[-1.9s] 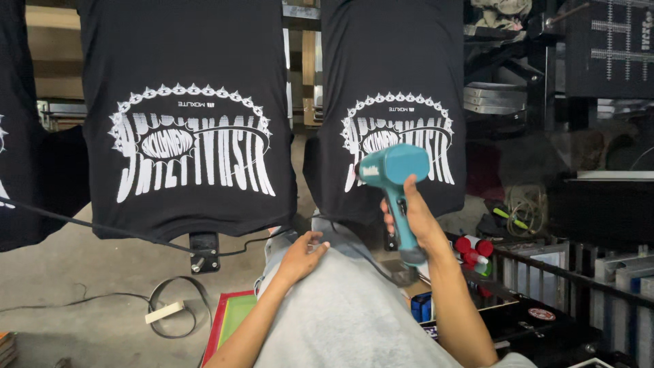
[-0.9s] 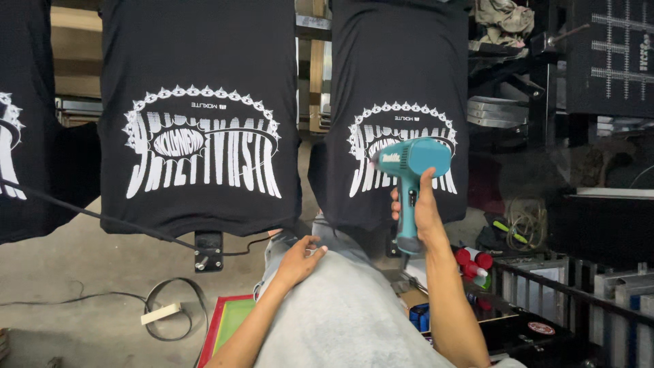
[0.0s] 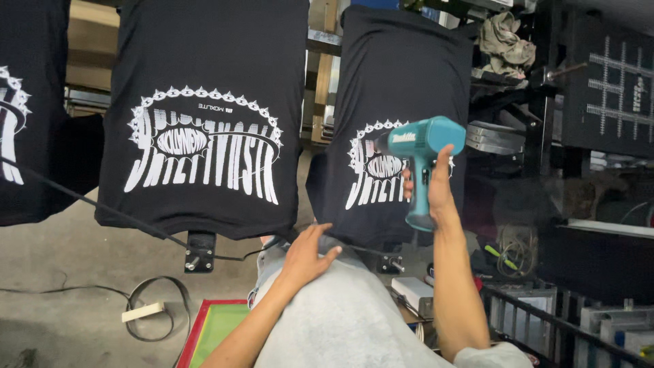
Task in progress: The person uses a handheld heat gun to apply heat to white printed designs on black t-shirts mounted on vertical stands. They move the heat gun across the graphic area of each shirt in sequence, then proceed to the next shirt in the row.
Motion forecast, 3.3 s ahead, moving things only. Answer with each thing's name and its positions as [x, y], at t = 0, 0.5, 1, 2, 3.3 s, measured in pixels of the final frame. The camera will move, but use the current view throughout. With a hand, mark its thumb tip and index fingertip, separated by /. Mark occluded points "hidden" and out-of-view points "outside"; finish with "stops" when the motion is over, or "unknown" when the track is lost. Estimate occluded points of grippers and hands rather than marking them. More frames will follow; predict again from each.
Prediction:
teal Makita heat gun: [423, 150] [468, 140] [468, 137] [444, 132] [433, 129]
left hand: [338, 250]/[331, 225] [387, 235]/[368, 207] [390, 236]/[371, 208] [386, 235]/[369, 209] [376, 232]/[357, 209]
right hand: [454, 142]/[404, 161] [501, 132]/[449, 151] [498, 131]/[448, 151] [476, 123]/[429, 150] [468, 118]/[419, 147]

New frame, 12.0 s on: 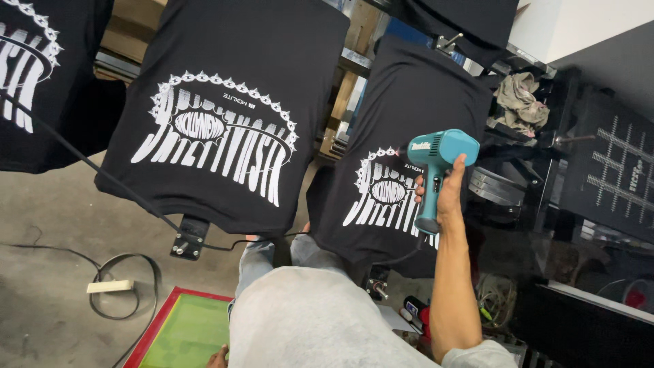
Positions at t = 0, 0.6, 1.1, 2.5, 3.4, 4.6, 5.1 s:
teal Makita heat gun: [438, 158] [414, 158] [397, 162] [438, 246] [503, 239] [405, 211] [411, 209]
left hand: [230, 352]/[229, 343] [221, 345]/[226, 357] [209, 336]/[214, 342] [305, 273]/[304, 259] [370, 286]/[377, 257] [314, 232]/[323, 247] [212, 214]/[215, 219]
right hand: [465, 156]/[418, 165] [440, 151]/[395, 162] [420, 155]/[379, 166] [454, 251]/[410, 266] [529, 254]/[480, 235] [426, 217]/[391, 223] [430, 215]/[396, 222]

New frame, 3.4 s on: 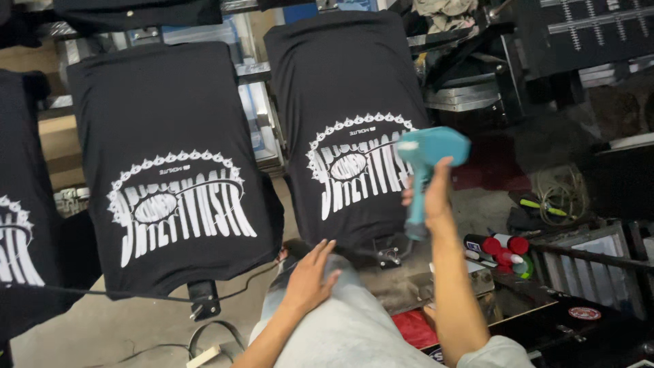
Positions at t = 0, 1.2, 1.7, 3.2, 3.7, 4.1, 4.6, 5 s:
teal Makita heat gun: [426, 159] [352, 180] [358, 174] [353, 158] [347, 146] stops
left hand: [337, 270]/[331, 241] [287, 245]/[306, 252] [220, 272]/[227, 274] [308, 236]/[310, 236] [314, 225]/[315, 232] [314, 223]/[316, 233] [315, 227]/[313, 239] [315, 228]/[312, 240]
right hand: [450, 161]/[410, 167] [369, 175]/[349, 197] [374, 171]/[355, 193] [369, 156]/[350, 176] [361, 138]/[343, 158] stops

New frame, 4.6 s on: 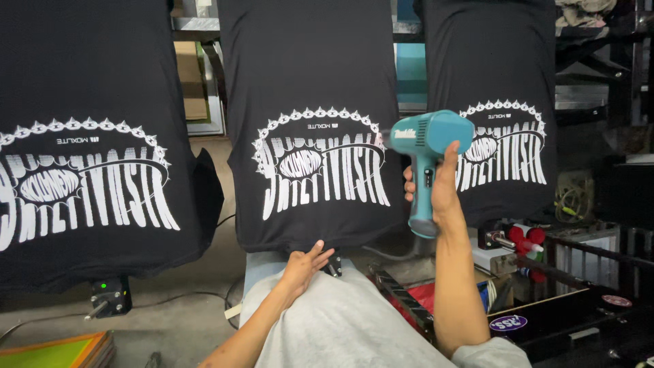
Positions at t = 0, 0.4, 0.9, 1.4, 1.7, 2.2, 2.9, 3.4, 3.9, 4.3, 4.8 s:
teal Makita heat gun: [427, 146] [425, 149] [424, 159] [423, 165] [421, 172] [420, 190] [426, 214] [427, 213] [421, 192] [418, 180] [421, 155]
right hand: [461, 141]/[407, 164] [462, 144]/[406, 166] [460, 155]/[404, 174] [456, 164]/[404, 189] [451, 170]/[400, 191] [452, 187]/[401, 210] [459, 211]/[409, 236] [462, 209]/[410, 234] [455, 188]/[403, 214] [457, 174]/[402, 196] [459, 152]/[402, 168]

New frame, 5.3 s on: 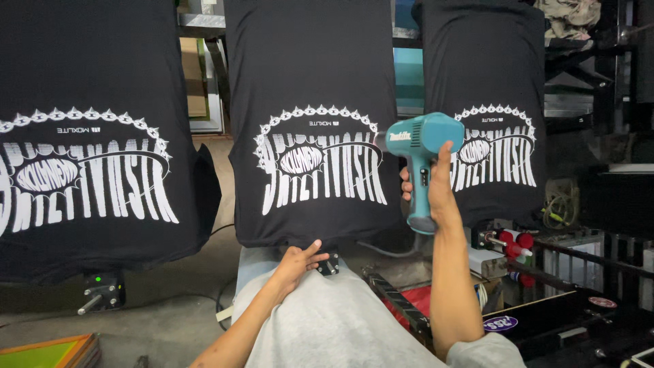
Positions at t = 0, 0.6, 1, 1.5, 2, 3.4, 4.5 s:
teal Makita heat gun: [420, 146] [422, 175] [421, 166] [413, 140] [419, 158] [423, 211] [408, 181]
right hand: [455, 141]/[402, 160] [457, 170]/[407, 195] [452, 162]/[402, 187] [450, 134]/[398, 156] [453, 153]/[401, 172] [459, 205]/[409, 234] [444, 173]/[394, 199]

